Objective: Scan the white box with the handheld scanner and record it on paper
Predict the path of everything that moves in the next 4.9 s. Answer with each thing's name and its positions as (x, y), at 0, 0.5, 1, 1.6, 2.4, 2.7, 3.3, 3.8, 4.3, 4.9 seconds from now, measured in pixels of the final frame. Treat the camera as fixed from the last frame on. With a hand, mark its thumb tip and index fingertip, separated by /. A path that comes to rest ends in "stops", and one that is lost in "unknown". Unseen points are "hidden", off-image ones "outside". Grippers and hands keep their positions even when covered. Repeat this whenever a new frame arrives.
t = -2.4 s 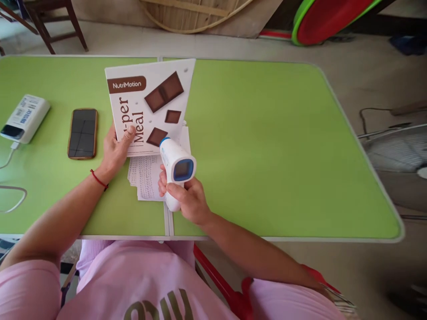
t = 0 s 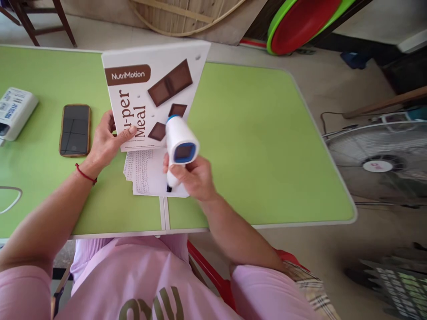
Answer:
white NutriMotion Super Meal box: (152, 96) (149, 86) (150, 87) stops
white and blue handheld scanner: (180, 148) (199, 140) (198, 142) (202, 144) stops
black pen: (169, 186) (169, 186) (169, 186) (174, 163) (190, 167) (184, 166) stops
left hand: (139, 129)/(127, 114) (137, 121)/(126, 102) unknown
right hand: (168, 164)/(166, 159) (190, 147)/(197, 134) (194, 147)/(191, 137) (180, 158)/(178, 160) (161, 162)/(164, 162) (160, 161)/(160, 165) (159, 162)/(161, 166) (160, 162)/(162, 165) (160, 162)/(163, 165) (162, 162)/(166, 164)

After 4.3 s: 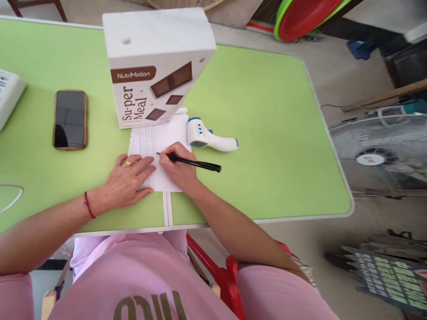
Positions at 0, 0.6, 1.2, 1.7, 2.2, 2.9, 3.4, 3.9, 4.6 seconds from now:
white NutriMotion Super Meal box: (157, 71) (157, 71) (157, 71) (157, 71) (148, 75) (158, 82) (158, 82) (156, 81) (143, 67)
white and blue handheld scanner: (208, 137) (208, 137) (208, 137) (208, 137) (196, 133) (175, 143) (175, 141) (176, 141) (206, 127)
black pen: (189, 162) (191, 161) (192, 160) (175, 169) (172, 186) stops
left hand: (149, 186)/(153, 168) (149, 186)/(153, 168) (149, 186)/(153, 168) (135, 127)/(102, 99) (138, 121)/(119, 91) (143, 116)/(131, 107) (142, 115)/(134, 109) (141, 115)/(134, 109) (133, 114)/(117, 90)
right hand: (161, 156)/(164, 159) (163, 155)/(167, 158) (163, 155)/(165, 158) (171, 150)/(160, 150) (197, 144)/(196, 127) (158, 147)/(158, 151) (158, 145)/(153, 150) (158, 145)/(153, 150) (190, 140)/(194, 121)

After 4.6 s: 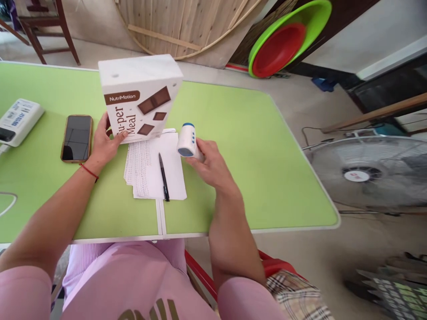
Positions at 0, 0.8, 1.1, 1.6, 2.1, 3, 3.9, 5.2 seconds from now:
white and blue handheld scanner: (190, 144) (192, 156) stops
black pen: (163, 176) (165, 178) (175, 163) (191, 171) (183, 176) stops
left hand: (132, 133)/(119, 115) (124, 132)/(100, 107) (143, 139)/(135, 130) (147, 189)/(143, 157) (144, 176)/(143, 170) (144, 179)/(143, 176) (136, 178)/(138, 180) (142, 186)/(140, 179)
right hand: (182, 156)/(185, 141) (161, 172)/(160, 160) (172, 163)/(167, 148) (163, 162)/(159, 160) (156, 171)/(159, 175) (155, 172)/(159, 175) (157, 171)/(161, 176) (159, 170)/(162, 175)

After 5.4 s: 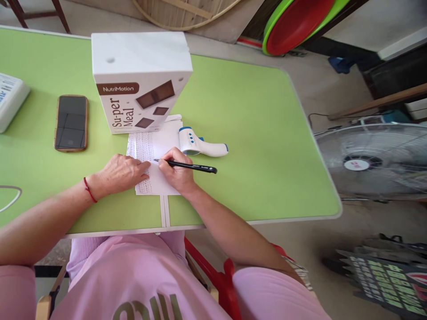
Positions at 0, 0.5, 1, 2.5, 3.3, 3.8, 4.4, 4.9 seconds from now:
white NutriMotion Super Meal box: (141, 84) (141, 84) hidden (143, 103) (147, 102) (147, 101) (137, 85) (142, 88)
white and blue handheld scanner: (199, 144) (199, 144) (199, 144) (156, 151) (157, 151) (157, 153) (181, 137) (193, 138)
black pen: (186, 165) (177, 172) (171, 172) stops
left hand: (142, 175)/(139, 169) (138, 143)/(126, 142) unknown
right hand: (160, 160)/(164, 165) (165, 155)/(157, 153) (183, 150)/(168, 135) (145, 168)/(144, 168) (146, 164)/(145, 168) (146, 164)/(144, 166) (167, 158)/(165, 146) (193, 146)/(192, 133)

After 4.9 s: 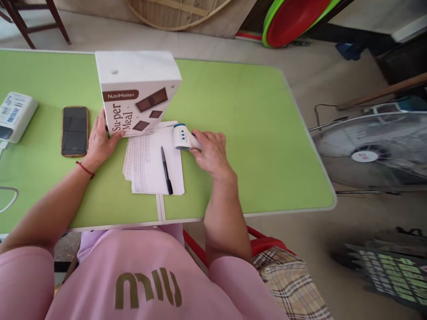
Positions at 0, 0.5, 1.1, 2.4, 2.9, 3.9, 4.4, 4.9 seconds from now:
black pen: (166, 171) (166, 171) (189, 155) (201, 165) (221, 157) (183, 172) stops
left hand: (126, 132)/(113, 113) (122, 128)/(102, 123) (159, 188)/(157, 156) unknown
right hand: (189, 145)/(189, 133) (176, 157)/(179, 153) (183, 165)/(187, 143) (179, 151)/(172, 148) (178, 147)/(177, 148) (158, 165)/(162, 171) stops

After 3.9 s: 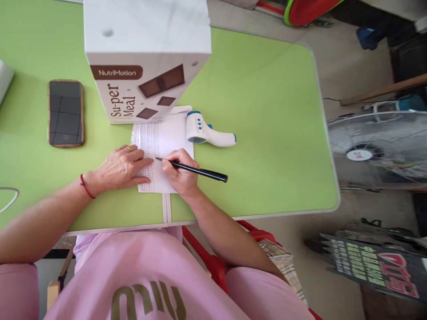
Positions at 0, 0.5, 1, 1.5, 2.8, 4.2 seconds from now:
black pen: (192, 169) (190, 169) (194, 169) (193, 168) (196, 168) (201, 168)
right hand: (163, 159)/(167, 166) (162, 160)/(166, 166) (163, 159)/(167, 165) (162, 160)/(168, 165) (169, 158)/(172, 165) (172, 155)/(173, 159)

